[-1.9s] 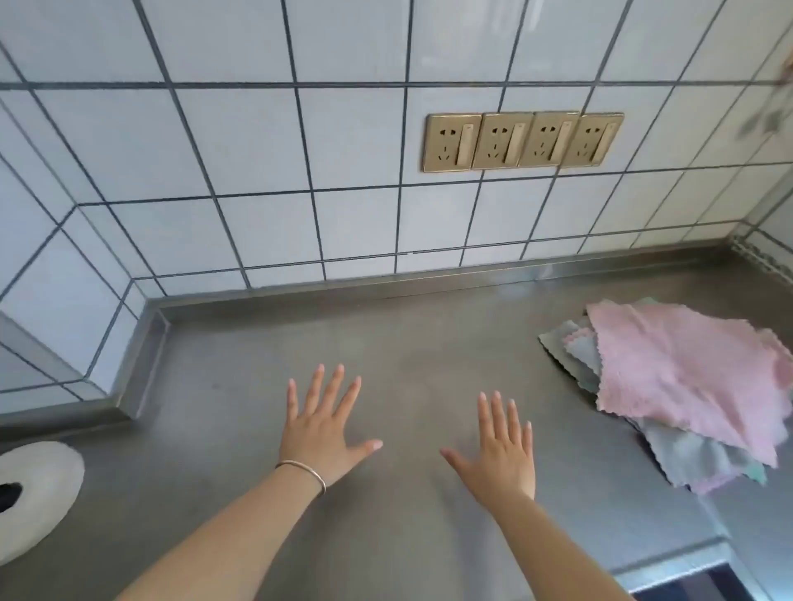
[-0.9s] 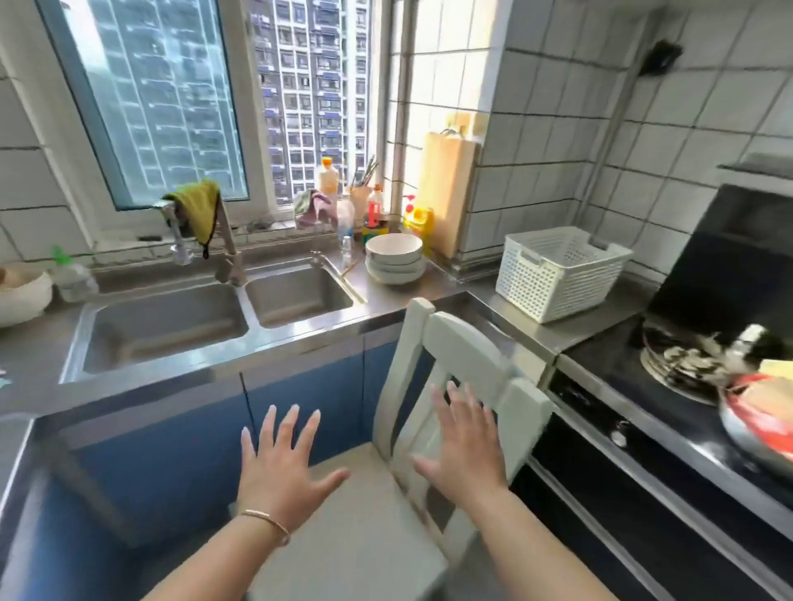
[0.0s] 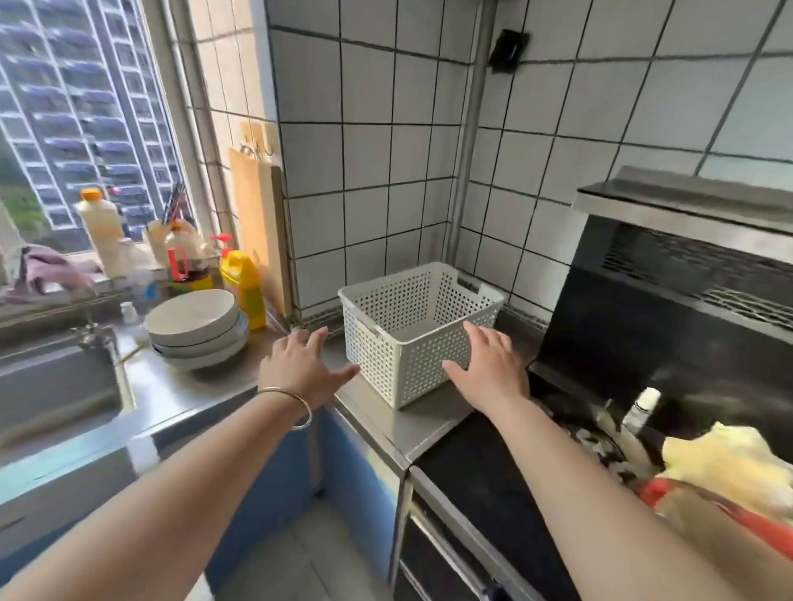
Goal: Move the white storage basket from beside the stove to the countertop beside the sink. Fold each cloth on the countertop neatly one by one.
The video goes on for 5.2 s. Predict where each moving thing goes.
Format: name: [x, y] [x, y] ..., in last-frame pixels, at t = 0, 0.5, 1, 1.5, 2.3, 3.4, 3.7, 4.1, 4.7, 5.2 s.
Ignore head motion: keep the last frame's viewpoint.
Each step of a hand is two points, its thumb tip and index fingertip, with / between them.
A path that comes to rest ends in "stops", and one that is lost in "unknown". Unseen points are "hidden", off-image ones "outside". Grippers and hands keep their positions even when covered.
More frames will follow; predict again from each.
white perforated storage basket: [419, 332] [421, 332] [410, 349] [379, 297] outside hidden hidden hidden hidden hidden
left hand: [360, 363]/[327, 322] [387, 311]/[356, 303] [363, 322]/[355, 326] [313, 268]/[312, 285] unknown
right hand: [446, 354]/[470, 315] [469, 291]/[477, 273] [466, 280]/[467, 277] [451, 231]/[452, 234] outside unknown

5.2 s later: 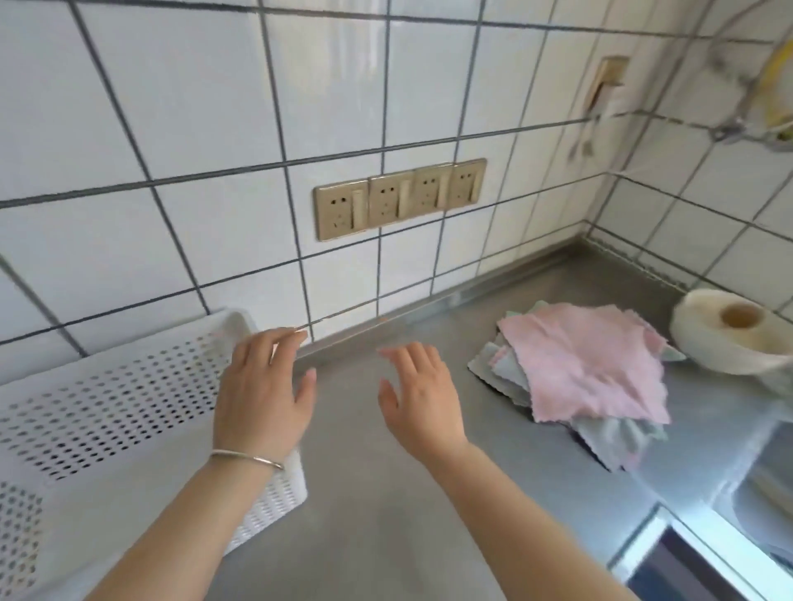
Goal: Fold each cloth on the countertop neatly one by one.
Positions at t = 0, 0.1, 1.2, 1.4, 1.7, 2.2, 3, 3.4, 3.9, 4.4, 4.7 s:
green and pink cloth: [589, 362] [589, 362] [617, 346] [621, 342] [615, 356] [504, 356] [495, 502] [468, 484] [468, 477] [463, 486] [466, 494]
left hand: [306, 371]/[300, 344] [397, 380]/[391, 354] [578, 398]/[583, 400] [571, 364]/[559, 362] [536, 346]/[528, 355] [365, 374]/[377, 376] [384, 545]/[395, 561] [355, 499]/[358, 516] [363, 483]/[353, 503] [485, 506]/[450, 464] [485, 516]/[443, 468]
right hand: [386, 383]/[382, 359] [450, 415]/[443, 395] [635, 421]/[635, 414] [656, 379]/[654, 382] [639, 324]/[638, 333] [555, 300]/[547, 321] [535, 461]/[540, 474] [499, 430]/[502, 441] [502, 410]/[508, 421] [518, 472]/[538, 464] [521, 486]/[535, 498]

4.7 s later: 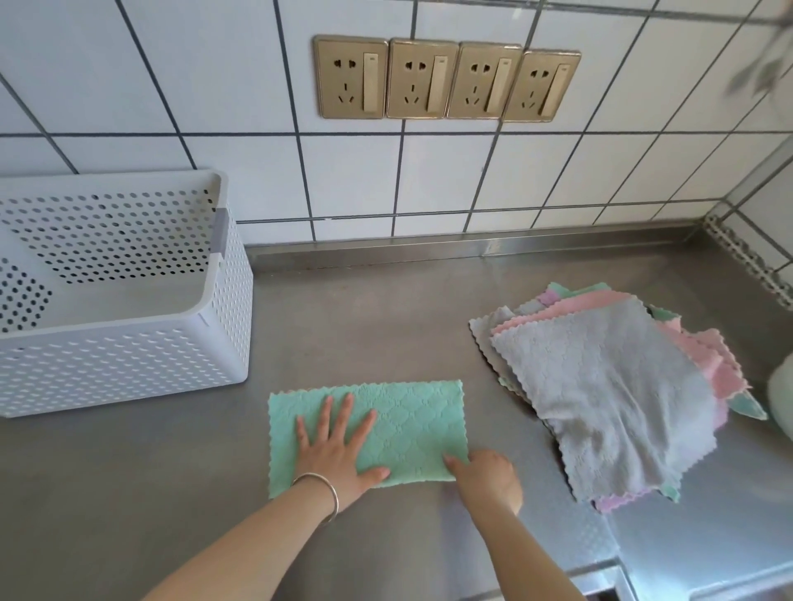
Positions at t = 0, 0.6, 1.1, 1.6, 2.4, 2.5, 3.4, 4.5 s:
green and pink cloth: [368, 436] [338, 452] [318, 453] [317, 457] [296, 462] [296, 462] [319, 325] [315, 331]
purple and grey cloth: [610, 394] [610, 394] [610, 394] [610, 394] [610, 394] [610, 394] [610, 394] [572, 382]
left hand: [388, 466]/[372, 404] [404, 406]/[393, 435] [292, 429]/[295, 428] [280, 436]/[278, 442] [245, 442]/[238, 450] [244, 446]/[226, 447] [313, 336]/[300, 325] [542, 448]/[560, 421]
right hand: [450, 456]/[460, 474] [393, 478]/[388, 463] [338, 558]/[328, 464] [339, 517]/[320, 472] [308, 534]/[312, 493] [311, 519]/[314, 487] [328, 352]/[337, 341] [574, 439]/[570, 451]

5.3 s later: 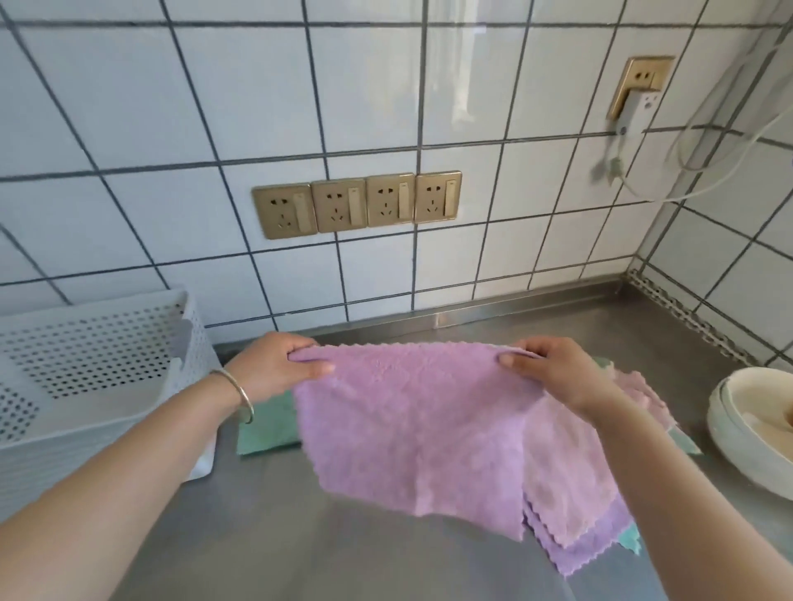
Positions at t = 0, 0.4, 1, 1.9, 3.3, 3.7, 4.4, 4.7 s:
purple and grey cloth: [419, 427] [329, 393] [349, 585] [339, 559] [278, 562] [277, 564] [328, 416] [358, 387]
left hand: [341, 372]/[303, 376] [183, 398]/[195, 405] outside [221, 526]/[232, 519] [228, 546]/[230, 542] [229, 557]/[214, 559] [293, 406]/[272, 396] [345, 394]/[327, 367]
right hand: [492, 359]/[513, 375] [406, 362]/[398, 374] [433, 565]/[424, 582] [395, 472]/[401, 479] outside/[271, 554] outside/[277, 564] [352, 405]/[361, 410] [378, 379]/[389, 383]

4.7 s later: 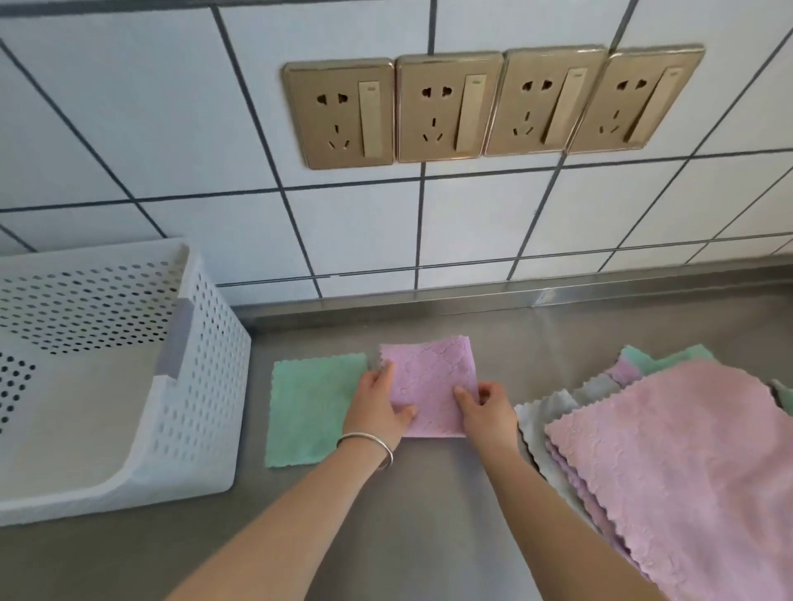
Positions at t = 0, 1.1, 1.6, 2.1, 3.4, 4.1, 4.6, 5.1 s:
green and pink cloth: [688, 483] [704, 477] [713, 471] [710, 485] outside outside outside outside
left hand: [415, 404]/[391, 358] [589, 556]/[625, 545] [620, 508]/[621, 511] [667, 450]/[619, 452] outside [274, 573]/[277, 562] [305, 589]/[284, 572] outside/[375, 585]
right hand: [460, 386]/[473, 388] [645, 587]/[657, 592] [733, 575]/[717, 592] outside outside [501, 547]/[512, 578] [536, 546]/[547, 547] outside

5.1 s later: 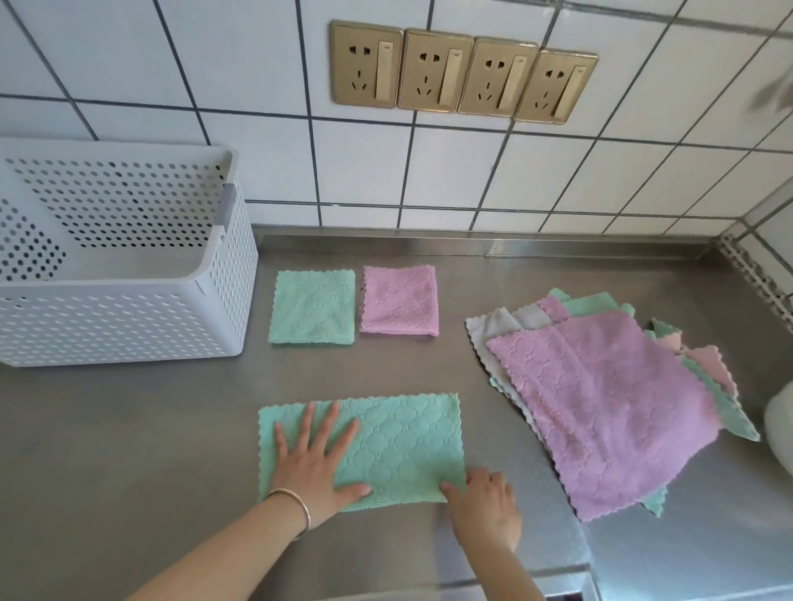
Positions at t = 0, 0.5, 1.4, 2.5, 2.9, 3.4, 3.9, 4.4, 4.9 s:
green and pink cloth: [362, 450] [339, 449] [323, 451] [319, 459] [321, 314] [319, 308] [306, 304] stops
purple and grey cloth: [605, 403] [605, 403] [605, 403] [605, 403] [605, 403] [605, 403] [605, 403] [607, 386] [647, 379]
left hand: [367, 493]/[349, 433] [383, 411]/[373, 434] [302, 424]/[292, 439] [287, 446]/[264, 461] [295, 320]/[281, 283] [294, 311]/[289, 284] [318, 322]/[311, 283] [495, 424]/[517, 396] [574, 376]/[570, 383]
right hand: [447, 474]/[468, 468] [377, 486]/[378, 471] [325, 515]/[312, 497] [347, 445]/[354, 450] [350, 312]/[352, 319] [349, 299]/[355, 302] [391, 318]/[397, 310] [556, 459]/[553, 470] [654, 418]/[660, 426]

